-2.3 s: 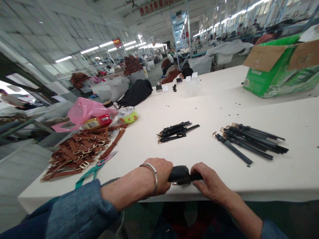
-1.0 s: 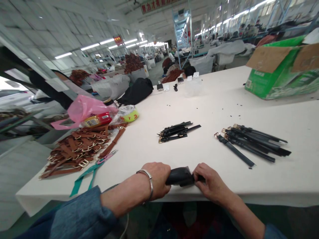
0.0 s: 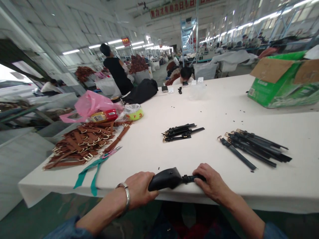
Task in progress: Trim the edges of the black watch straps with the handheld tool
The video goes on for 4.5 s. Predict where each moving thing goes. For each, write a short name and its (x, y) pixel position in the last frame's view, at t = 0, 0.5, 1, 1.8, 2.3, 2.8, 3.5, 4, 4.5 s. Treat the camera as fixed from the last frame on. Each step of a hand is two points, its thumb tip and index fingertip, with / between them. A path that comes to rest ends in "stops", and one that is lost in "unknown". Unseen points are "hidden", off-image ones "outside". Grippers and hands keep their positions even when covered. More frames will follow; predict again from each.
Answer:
black handheld electric trimmer: (163, 179) (159, 174) (170, 188) (173, 183) (175, 179) (182, 176) (183, 178) (174, 186) (173, 187)
black strap with gold buckle: (195, 178) (194, 176) (199, 176) (201, 175) (202, 176) (202, 175) (203, 175) (201, 175) (200, 177)
left hand: (158, 191)/(156, 186) (153, 187)/(149, 184) (162, 202)/(159, 196) (166, 196)/(162, 193) (169, 190)/(165, 186) (175, 187)/(171, 182) (178, 187)/(173, 183) (166, 199)/(161, 195) (164, 202)/(161, 197)

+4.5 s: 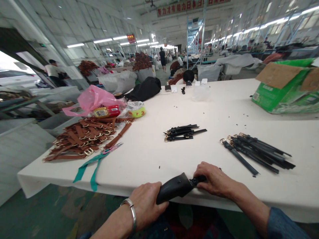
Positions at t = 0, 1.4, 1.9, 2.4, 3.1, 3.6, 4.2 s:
black handheld electric trimmer: (174, 188) hidden hidden (159, 192) (165, 176) (167, 174) (167, 174)
black strap with gold buckle: (195, 132) hidden (188, 150) (196, 176) (199, 177) stops

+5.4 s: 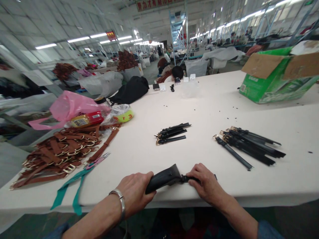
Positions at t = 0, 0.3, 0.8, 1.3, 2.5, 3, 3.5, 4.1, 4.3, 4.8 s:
black handheld electric trimmer: (162, 179) (166, 184) (158, 184) (160, 176) (177, 177) (176, 177) (176, 178) (177, 184) (178, 187) (176, 182)
left hand: (154, 191)/(153, 185) (158, 194)/(156, 189) (146, 196)/(145, 193) (153, 188)/(150, 185) (168, 185)/(165, 179) (166, 185)/(163, 180) (167, 189)/(164, 182) (168, 197)/(165, 191) (167, 199)/(165, 193) (164, 193)/(162, 186)
right hand: (192, 181)/(187, 179) (192, 181)/(187, 178) (193, 181)/(187, 178) (194, 183)/(189, 178) (204, 186)/(190, 178) (204, 185)/(192, 177) (198, 181)/(192, 177) stops

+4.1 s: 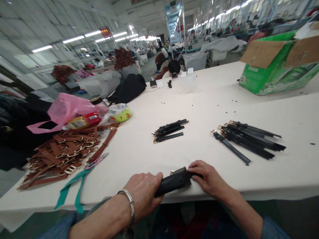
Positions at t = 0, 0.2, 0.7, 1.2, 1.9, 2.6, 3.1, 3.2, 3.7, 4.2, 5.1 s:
black handheld electric trimmer: (172, 183) (173, 185) (171, 180) (166, 174) (165, 177) (160, 174) (157, 180) (153, 177) (158, 191) (163, 192) (175, 185)
black strap with gold buckle: (196, 174) (196, 174) (197, 175) (197, 176) (197, 176) (195, 175) (192, 177) (191, 179) (195, 178) (195, 177) (198, 177)
left hand: (162, 195)/(160, 189) (161, 198)/(160, 192) (158, 192)/(157, 185) (157, 186)/(155, 180) (156, 186)/(155, 180) (151, 186)/(149, 181) (149, 195)/(147, 189) (147, 193)/(144, 188) (149, 207)/(147, 201) (153, 204)/(151, 199) (167, 198)/(163, 191)
right hand: (195, 178)/(187, 173) (195, 178)/(187, 173) (195, 179)/(188, 173) (195, 179)/(188, 175) (195, 179)/(188, 175) (195, 179)/(188, 175) (190, 180)/(186, 177) (190, 181)/(188, 180) (193, 185)/(190, 186) (196, 185)/(194, 183) (200, 185)/(196, 180)

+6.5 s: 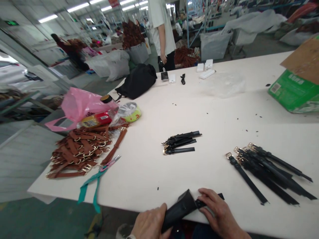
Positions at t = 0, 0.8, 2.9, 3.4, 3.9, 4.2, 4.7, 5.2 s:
black handheld electric trimmer: hidden (160, 209) hidden hidden (152, 196) (157, 195) (166, 191) (160, 195)
black strap with gold buckle: (205, 201) (191, 189) (231, 176) hidden hidden hidden hidden hidden
black strap with gold buckle: (179, 151) (179, 151) (179, 151) (178, 152) (186, 182) (188, 186) stops
right hand: (205, 210)/(198, 199) (191, 194)/(186, 186) (224, 177)/(224, 167) (173, 156)/(172, 150) (178, 186)/(173, 182) (182, 191)/(179, 188) (183, 190)/(180, 186) (185, 191)/(181, 182)

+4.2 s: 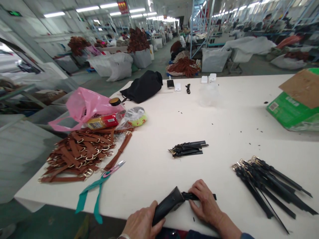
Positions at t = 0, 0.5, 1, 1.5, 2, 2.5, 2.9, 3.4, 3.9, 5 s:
black handheld electric trimmer: (167, 204) (178, 201) (171, 205) (181, 199) (182, 200) (181, 199) (179, 200) (167, 207) (163, 196) (169, 209)
left hand: (161, 221)/(158, 206) (170, 215)/(168, 204) (162, 223)/(162, 207) (173, 215)/(172, 200) (171, 218)/(172, 204) (172, 215)/(171, 201) (169, 218)/(170, 205) (159, 220)/(158, 208) (157, 211)/(153, 204) (162, 224)/(159, 213)
right hand: (193, 201)/(190, 198) (194, 201)/(190, 196) (195, 201)/(191, 192) (198, 201)/(194, 194) (199, 201)/(194, 194) (199, 201)/(194, 194) (199, 201)/(194, 194) (197, 200)/(194, 195) (197, 200)/(193, 194) (200, 205)/(196, 204)

